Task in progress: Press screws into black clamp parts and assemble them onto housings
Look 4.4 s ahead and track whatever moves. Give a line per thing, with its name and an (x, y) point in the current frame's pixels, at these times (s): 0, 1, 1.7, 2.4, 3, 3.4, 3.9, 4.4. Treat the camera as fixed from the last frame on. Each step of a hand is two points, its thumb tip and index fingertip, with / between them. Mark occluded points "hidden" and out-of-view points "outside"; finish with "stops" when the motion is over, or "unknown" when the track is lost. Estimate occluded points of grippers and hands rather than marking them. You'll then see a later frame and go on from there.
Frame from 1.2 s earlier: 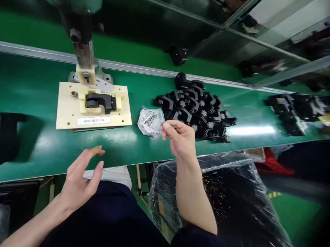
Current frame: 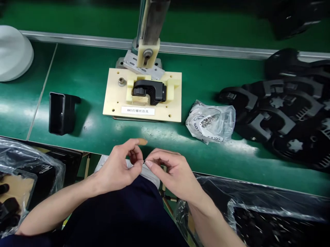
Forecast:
small metal screw: (144, 161) (131, 133) (147, 100) (141, 68) (145, 68) hidden hidden hidden
left hand: (140, 160)/(148, 144) (130, 133)/(128, 121) (130, 101)/(121, 86) (141, 71)/(139, 34) (143, 70)/(139, 33) (138, 69)/(148, 36) (143, 69)/(148, 30) (142, 69)/(147, 17)
right hand: (147, 159)/(146, 167) (133, 132)/(131, 137) (147, 97)/(144, 103) (144, 69)/(139, 72) (147, 66)/(147, 79) (147, 65)/(150, 81) (148, 64)/(150, 81) (149, 78)/(151, 91)

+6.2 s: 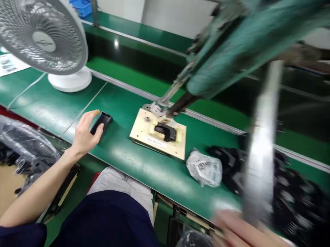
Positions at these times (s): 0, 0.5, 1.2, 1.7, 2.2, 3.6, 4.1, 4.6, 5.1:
black clamp part with knob: (166, 132) (162, 129) (186, 168) (175, 174) (177, 177) (115, 195) (106, 210) (112, 209) (121, 183)
black rectangular housing: (102, 123) (100, 126) (104, 156) (123, 195) (127, 241) (108, 196) (98, 215) (103, 186) (105, 188)
left hand: (102, 124)/(102, 113) (99, 123)/(100, 121) (100, 151)/(106, 149) (114, 178)/(125, 185) (118, 227)/(138, 239) (115, 183)/(110, 189) (105, 190)/(105, 208) (104, 172)/(97, 189) (104, 176)/(104, 187)

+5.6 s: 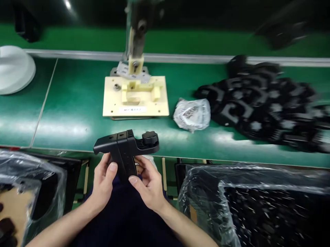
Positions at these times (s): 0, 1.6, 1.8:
left hand: (113, 161)/(116, 153) (52, 97)/(56, 94) (63, 82)/(61, 77)
right hand: (131, 176)/(131, 154) (144, 114)/(131, 112) (73, 108)/(81, 113)

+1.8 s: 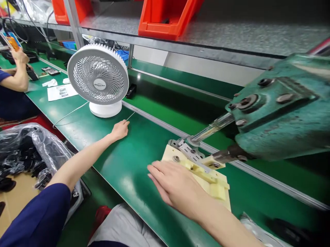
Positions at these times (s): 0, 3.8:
left hand: (129, 127)/(130, 124) (135, 121)/(140, 119)

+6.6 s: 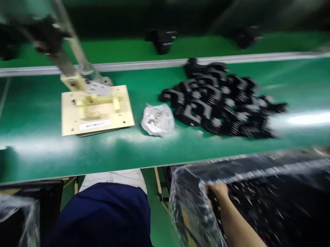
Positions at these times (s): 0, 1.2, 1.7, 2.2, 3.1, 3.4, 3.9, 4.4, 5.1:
black clamp part: hidden outside outside (28, 166) (65, 158) (68, 159) (102, 134) (97, 102) (95, 102)
black star knob bolt: hidden hidden hidden (132, 185) (73, 158) (74, 163) (102, 129) (86, 107) (86, 106)

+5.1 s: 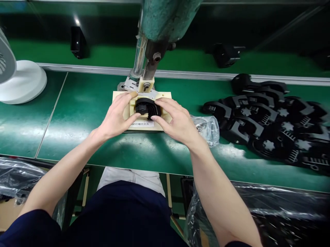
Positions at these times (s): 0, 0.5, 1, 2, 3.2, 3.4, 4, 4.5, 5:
small metal screw: hidden hidden hidden (213, 137) (138, 155) (139, 155) (141, 157) (148, 134) (144, 95)
left hand: (140, 112)/(138, 94) (141, 110)/(138, 96) (123, 129)/(123, 114) (113, 148)/(114, 138) (140, 153)/(133, 142) (140, 153)/(133, 142) (137, 157)/(137, 145) (134, 142)/(134, 130) (144, 93)/(137, 77)
right hand: (151, 115)/(150, 102) (147, 113)/(147, 99) (206, 131)/(199, 126) (214, 136)/(210, 133) (144, 159)/(135, 152) (144, 156)/(139, 151) (144, 158)/(140, 159) (148, 135)/(146, 138) (145, 95)/(141, 95)

